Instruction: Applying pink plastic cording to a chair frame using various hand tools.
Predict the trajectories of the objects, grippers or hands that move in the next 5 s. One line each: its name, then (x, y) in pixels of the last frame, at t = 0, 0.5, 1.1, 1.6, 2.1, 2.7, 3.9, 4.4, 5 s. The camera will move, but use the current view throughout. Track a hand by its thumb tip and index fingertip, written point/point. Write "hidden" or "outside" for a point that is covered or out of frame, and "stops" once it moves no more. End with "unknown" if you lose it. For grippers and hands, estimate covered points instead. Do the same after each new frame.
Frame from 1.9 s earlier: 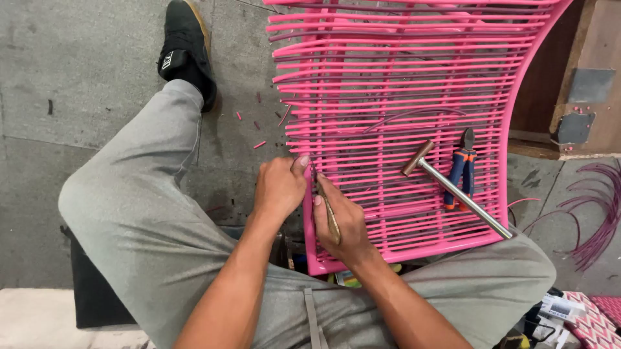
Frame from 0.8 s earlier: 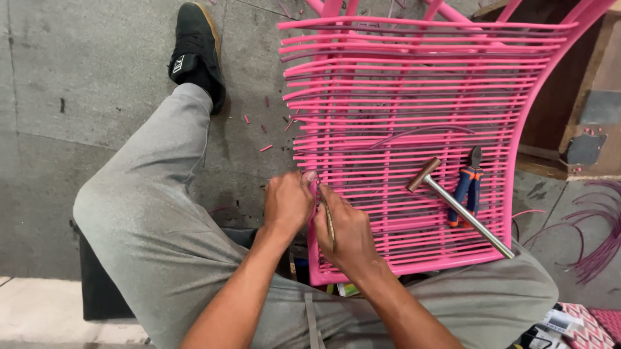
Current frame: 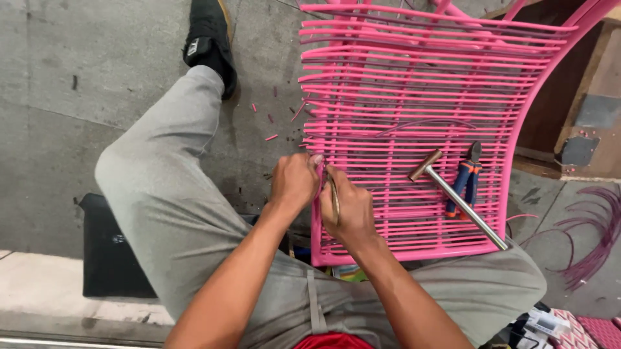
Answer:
wooden-handled knife: (334, 196) (367, 219) (346, 238) (316, 191) (337, 230) (359, 245) (317, 208) (317, 205) (321, 205)
small metal hammer: (458, 201) (458, 201) (458, 201) (458, 201) (458, 201) (458, 201) (458, 201) (453, 198) (388, 185)
left hand: (317, 155)/(313, 164) (319, 155)/(313, 161) (337, 214)/(358, 209) (320, 197)/(313, 193) (347, 225)/(348, 206) (375, 254)/(365, 218) (327, 194)/(319, 175) stops
right hand: (328, 186)/(330, 167) (357, 198)/(359, 175) (338, 278)/(352, 225) (463, 207)/(466, 188) (435, 200)/(426, 188) (370, 185)/(363, 199) (475, 180)/(463, 176) (442, 204)/(451, 182) (389, 192)/(379, 160)

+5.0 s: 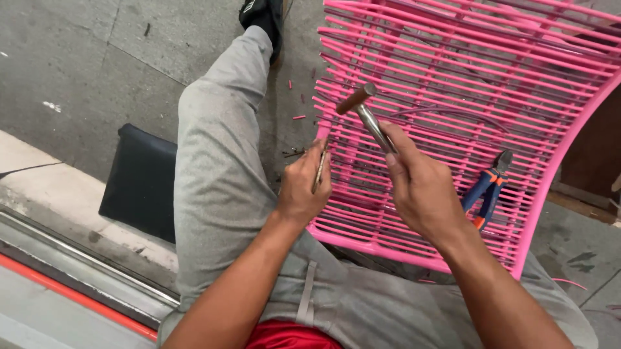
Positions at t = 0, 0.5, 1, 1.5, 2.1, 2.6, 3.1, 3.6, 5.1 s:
small metal hammer: (386, 145) (336, 138) (295, 134) (352, 126) (354, 139) (368, 132) (386, 134) (370, 156) (365, 157)
right hand: (388, 159)/(385, 124) (376, 154)/(369, 120) (369, 152)/(351, 123) (382, 140)/(381, 105) (379, 150)/(369, 119) (385, 137)/(388, 101) (392, 139)/(392, 104) (378, 157)/(371, 124) (379, 157)/(371, 123)

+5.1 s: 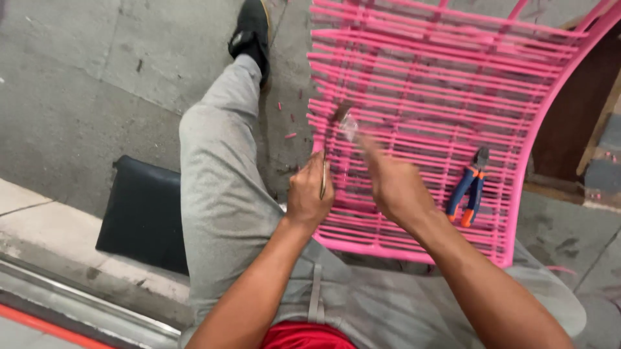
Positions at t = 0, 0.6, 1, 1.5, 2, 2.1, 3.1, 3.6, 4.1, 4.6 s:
wooden-handled knife: (323, 174) (327, 175) (326, 172) (321, 179) (260, 157) (259, 156) (259, 153) (262, 151) (254, 144) (263, 140)
small metal hammer: (368, 153) (364, 159) (375, 146) (415, 155) (360, 179) (352, 173) (350, 165) (351, 163) (410, 170) (445, 193)
left hand: (325, 167)/(322, 150) (328, 165)/(325, 149) (330, 165)/(326, 150) (325, 171)/(323, 154) (265, 139)/(266, 125) (265, 138)/(268, 127) (262, 138)/(266, 122) (265, 134)/(273, 121) (258, 128)/(267, 115) (267, 128)/(279, 118)
right hand: (372, 163)/(362, 134) (364, 170)/(361, 138) (378, 152)/(375, 121) (415, 163)/(425, 132) (355, 193)/(352, 164) (346, 187)/(345, 158) (342, 187)/(342, 153) (345, 183)/(346, 149) (404, 191)/(405, 163) (353, 157)/(352, 135)

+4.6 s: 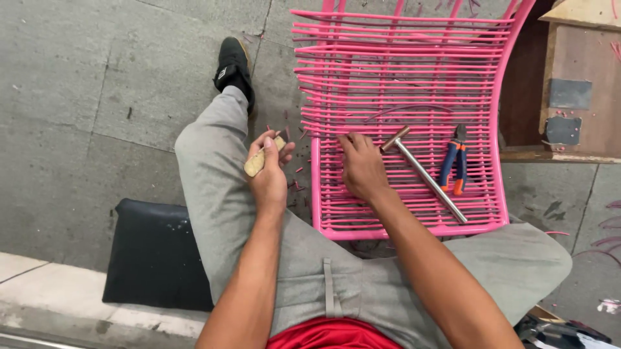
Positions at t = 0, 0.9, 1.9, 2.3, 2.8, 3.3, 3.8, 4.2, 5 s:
wooden-handled knife: (263, 156) (338, 182) (373, 195) (373, 197) (372, 196) (389, 180) (390, 194) stops
left hand: (266, 140)/(275, 132) (344, 166)/(337, 142) (369, 193)/(364, 170) (340, 190)/(345, 192) (353, 174)/(343, 197) (345, 179)/(338, 185) (366, 196)/(358, 195) (340, 177)/(338, 178) (308, 151)/(308, 154)
right hand: (344, 156)/(340, 137) (365, 157)/(334, 165) (380, 180)/(369, 185) (376, 184)/(365, 191) (374, 189)/(367, 193) (413, 207)/(418, 189) outside outside unknown

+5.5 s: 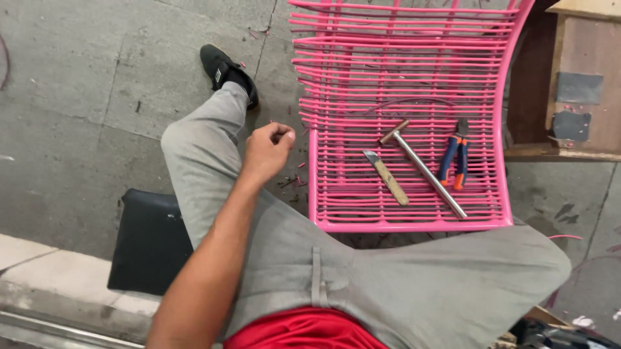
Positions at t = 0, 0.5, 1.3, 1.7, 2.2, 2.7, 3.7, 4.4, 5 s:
green-handled long-nose pliers: hidden (383, 206) (309, 172) stops
right hand: (575, 289)/(577, 273) (374, 198)/(372, 188) (300, 175)/(298, 182) (298, 175)/(296, 183) (299, 174)/(296, 182) (297, 176)/(295, 175) (295, 178)/(295, 174) (295, 178)/(300, 168) (295, 178)/(296, 179)

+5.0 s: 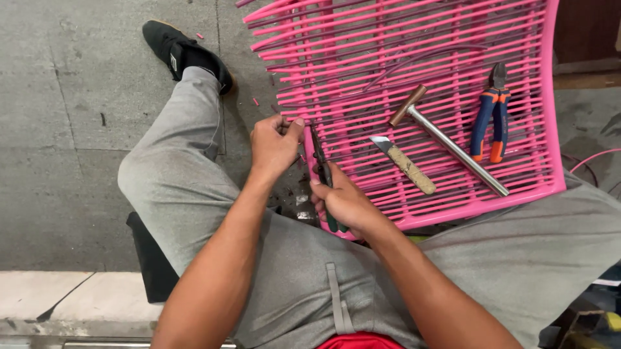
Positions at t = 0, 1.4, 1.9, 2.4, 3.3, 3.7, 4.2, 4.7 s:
right hand: (313, 181)/(313, 178) (313, 181)/(314, 182) (316, 182)/(321, 191) (310, 184)/(313, 196) (311, 177)/(313, 186) (323, 171)/(316, 177) (328, 163)/(318, 188) (329, 163)/(321, 199)

